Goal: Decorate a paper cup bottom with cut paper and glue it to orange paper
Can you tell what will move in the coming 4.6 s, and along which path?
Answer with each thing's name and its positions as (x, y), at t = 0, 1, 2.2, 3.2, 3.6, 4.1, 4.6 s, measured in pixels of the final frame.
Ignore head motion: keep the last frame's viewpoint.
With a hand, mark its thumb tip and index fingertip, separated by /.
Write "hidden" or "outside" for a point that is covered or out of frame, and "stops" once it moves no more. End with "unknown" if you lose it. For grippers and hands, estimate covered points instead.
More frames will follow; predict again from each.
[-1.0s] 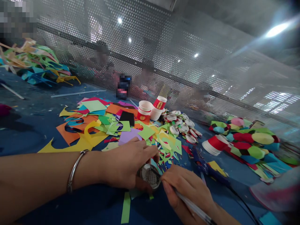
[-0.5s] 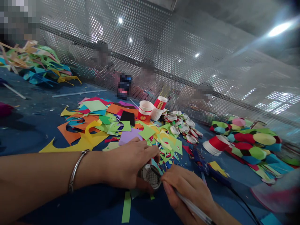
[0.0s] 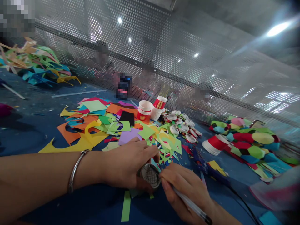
clear pen with black ends: (182, 196) (181, 197) (190, 196) stops
right hand: (167, 182)/(159, 182) (167, 184)/(158, 184) (173, 183)/(166, 185) (173, 183)/(165, 186) (173, 183)/(166, 184) stops

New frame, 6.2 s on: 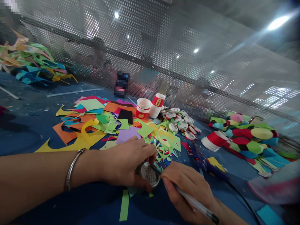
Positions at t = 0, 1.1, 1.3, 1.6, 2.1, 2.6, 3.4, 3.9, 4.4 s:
clear pen with black ends: (185, 194) (207, 184) (203, 184) (201, 188) (188, 189) (187, 191) (185, 194) (186, 197) (180, 195)
left hand: (153, 194)/(152, 165) (147, 191)/(154, 158) (144, 192)/(152, 160) (139, 184)/(155, 162) (142, 186)/(155, 161) (141, 186)/(155, 163) stops
right hand: (170, 181)/(161, 182) (186, 169)/(179, 170) (183, 169)/(176, 170) (181, 174)/(175, 176) (170, 178)/(164, 180) (170, 181)/(163, 182) (169, 182)/(161, 183) (168, 181)/(160, 183) (164, 183)/(156, 183)

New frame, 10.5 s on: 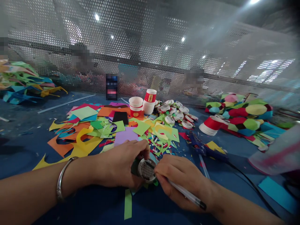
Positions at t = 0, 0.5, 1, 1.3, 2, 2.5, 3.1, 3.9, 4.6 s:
left hand: (142, 184)/(147, 160) (142, 184)/(148, 160) (142, 184)/(150, 160) (141, 184)/(154, 157) (143, 185)/(153, 158) (142, 186)/(152, 158) stops
right hand: (160, 179)/(154, 179) (162, 177)/(156, 180) (161, 179)/(154, 180) (161, 179)/(154, 181) (162, 179)/(156, 182) (160, 178)/(155, 180) (161, 177)/(156, 180) (163, 179)/(157, 183) (164, 180)/(158, 184)

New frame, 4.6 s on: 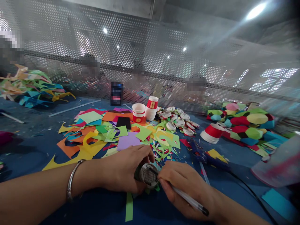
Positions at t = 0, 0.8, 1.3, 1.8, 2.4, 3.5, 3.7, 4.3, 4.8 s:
clear pen with black ends: (180, 192) (178, 188) (181, 192) (181, 191) (180, 190) (180, 189) (180, 185) (178, 171) (176, 169)
right hand: (164, 183)/(158, 187) (164, 181)/(159, 186) (166, 182)/(161, 187) (165, 182)/(162, 188) (165, 180)/(161, 186) (166, 181)/(162, 186) (165, 178)/(163, 184) (166, 167)/(165, 175) (166, 166)/(164, 173)

